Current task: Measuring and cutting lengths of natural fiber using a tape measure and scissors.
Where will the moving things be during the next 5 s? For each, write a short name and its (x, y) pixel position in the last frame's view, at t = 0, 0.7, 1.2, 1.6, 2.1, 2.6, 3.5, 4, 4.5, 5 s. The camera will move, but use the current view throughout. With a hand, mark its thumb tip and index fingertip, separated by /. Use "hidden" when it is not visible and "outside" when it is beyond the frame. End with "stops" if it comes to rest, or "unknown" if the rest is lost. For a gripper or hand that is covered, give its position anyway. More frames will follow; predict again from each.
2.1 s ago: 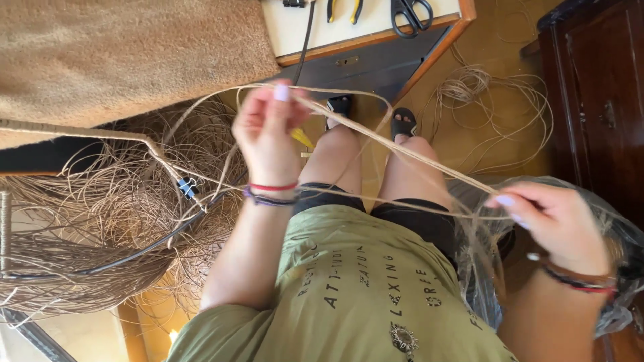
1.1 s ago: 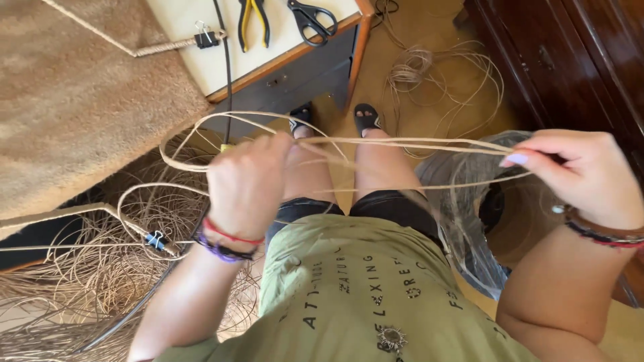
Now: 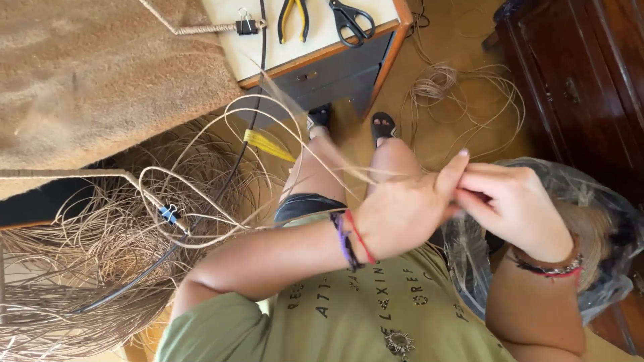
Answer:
bunch of tan fiber strands: (342, 166) (390, 134) (307, 155) (294, 163) (279, 179) (287, 177) (225, 164) (270, 159) (332, 136) (377, 156)
left hand: (455, 204)/(458, 148) (339, 128)/(327, 132) (277, 211)/(280, 200) (205, 205)/(207, 210) (145, 204)/(151, 210) (177, 211)/(178, 217) (176, 209)/(192, 208) (179, 212)/(192, 210) (225, 190)/(223, 182) (332, 161)/(331, 168)
right hand: (462, 198)/(459, 192) (482, 168)/(466, 164) (431, 135)/(420, 133) (406, 132)/(395, 136) (389, 144)/(379, 143) (391, 143)/(382, 143) (271, 167)/(274, 167) (351, 118)/(341, 119) (409, 121)/(406, 120) (460, 166)/(453, 164)

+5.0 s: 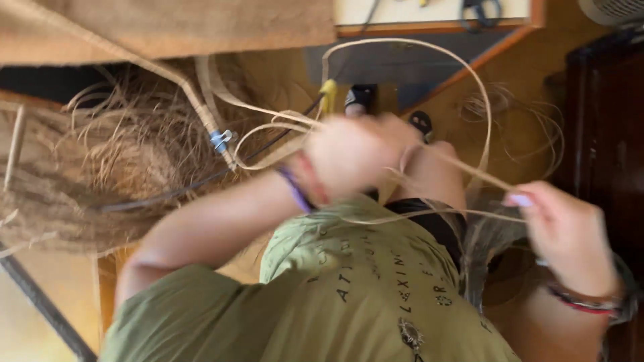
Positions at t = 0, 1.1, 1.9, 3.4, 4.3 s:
bunch of tan fiber strands: (443, 159) (432, 167) (448, 160) (500, 186) (494, 165)
left hand: (400, 147)/(394, 153) (387, 106)/(403, 83) (410, 136)/(411, 128) (501, 223)/(549, 176) (441, 161)/(467, 149)
right hand: (519, 200)/(512, 195) (541, 235)/(537, 232) (505, 223)/(493, 216) (502, 222)/(501, 211) (585, 232)/(579, 227)

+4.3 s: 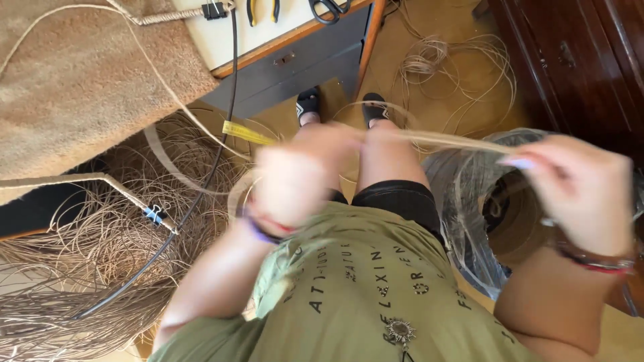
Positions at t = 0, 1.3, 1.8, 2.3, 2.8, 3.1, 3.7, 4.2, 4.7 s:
bunch of tan fiber strands: (402, 136) (385, 138) (299, 190) (358, 121) (383, 144) (386, 131) (381, 144) (397, 148) (380, 123)
left hand: (348, 156)/(366, 134) (323, 155)/(333, 140) (412, 179)/(409, 129) (297, 136)/(273, 88) (335, 147)/(333, 151) (327, 147)/(325, 147) (343, 152)/(345, 148) (397, 153)/(392, 136) (327, 137)/(328, 141)
right hand: (517, 159)/(510, 156) (465, 151)/(467, 146) (418, 174)/(409, 158) (450, 139)/(449, 133) (427, 147)/(430, 143) (453, 118)/(447, 113) (411, 149)/(410, 140) (410, 153)/(403, 141) (462, 148)/(446, 120)

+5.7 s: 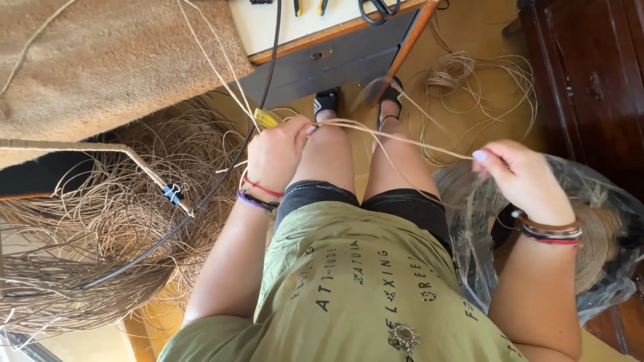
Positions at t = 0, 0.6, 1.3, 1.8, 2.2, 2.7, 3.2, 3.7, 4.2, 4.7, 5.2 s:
bunch of tan fiber strands: (387, 136) (378, 129) (389, 135) (400, 153) (405, 166) (379, 143) (388, 156) (377, 155) (368, 119) (350, 102) (373, 139)
black-handled scissors: (378, 8) (378, 8) (378, 8) (378, 8) (378, 8) (378, 8) (378, 8) (378, 8) (378, 8) (397, 7) (408, 155)
left hand: (307, 130)/(305, 130) (310, 125)/(314, 119) (295, 140)/(294, 137) (363, 157)/(331, 130) (405, 186)/(410, 123) (294, 152)/(288, 148) (356, 167)/(353, 164) (356, 173)/(353, 142) (353, 134)/(355, 147) (341, 116)/(345, 133) (364, 149)/(366, 169)
right hand: (482, 158)/(479, 168) (451, 149)/(448, 140) (495, 157)/(498, 152) (452, 164)/(452, 158) (415, 170)/(415, 166) (477, 155)/(478, 152) (436, 156)/(433, 153) (426, 154)/(422, 152) (412, 43)/(408, 17) (421, 46)/(424, 25) (414, 191)/(400, 178)

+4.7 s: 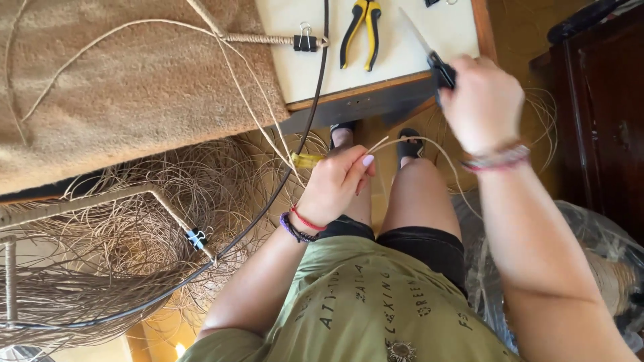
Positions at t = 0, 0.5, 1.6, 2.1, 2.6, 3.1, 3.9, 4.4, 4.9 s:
bunch of tan fiber strands: (377, 147) (399, 187) (394, 171) (399, 159) (393, 154) (399, 164) (442, 237) (418, 176) (419, 196)
black-handled scissors: (435, 62) (439, 218) (445, 99) (427, 45) (424, 59) stops
left hand: (367, 160)/(370, 177) (388, 197)/(389, 216) (389, 181)/(398, 197) (392, 174)/(398, 190) (394, 160)/(414, 163) (398, 158)/(418, 174) (449, 253)/(477, 210) (312, 144)/(308, 148) (382, 186)/(381, 185)
right hand: (449, 90)/(455, 71) (438, 245)/(422, 224) (445, 133)/(454, 100) (437, 72)/(442, 52) (427, 200)/(413, 208) (409, 209)/(404, 167) (463, 239)/(453, 232) (542, 237)/(536, 243) (509, 229)/(508, 238)

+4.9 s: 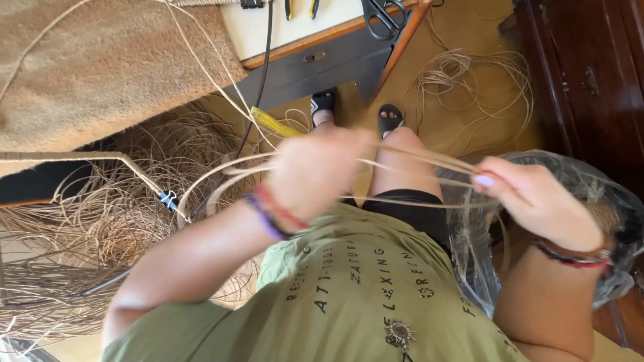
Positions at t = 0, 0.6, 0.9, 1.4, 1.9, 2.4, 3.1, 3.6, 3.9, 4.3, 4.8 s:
bunch of tan fiber strands: (392, 154) (374, 162) (384, 150) (384, 153) (383, 158) (391, 173) (383, 169) (395, 163) (399, 162) (392, 176) (402, 146)
left hand: (352, 144)/(352, 144) (414, 186)/(422, 174) (286, 154)/(285, 156) (332, 171)/(339, 157) (416, 187)/(423, 161) (407, 207)/(386, 135) (406, 202)/(408, 141) (340, 183)/(330, 139) (341, 175)/(348, 169) (408, 213)/(388, 132) (291, 174)/(279, 177)
right hand: (484, 180)/(485, 189) (457, 190)/(454, 189) (517, 182)/(516, 191) (497, 174)/(494, 178) (443, 189)/(429, 187) (448, 180)/(447, 177) (423, 181)/(415, 169) (500, 174)/(496, 172) (493, 171)/(488, 172) (432, 181)/(430, 174) (517, 165)/(509, 163)

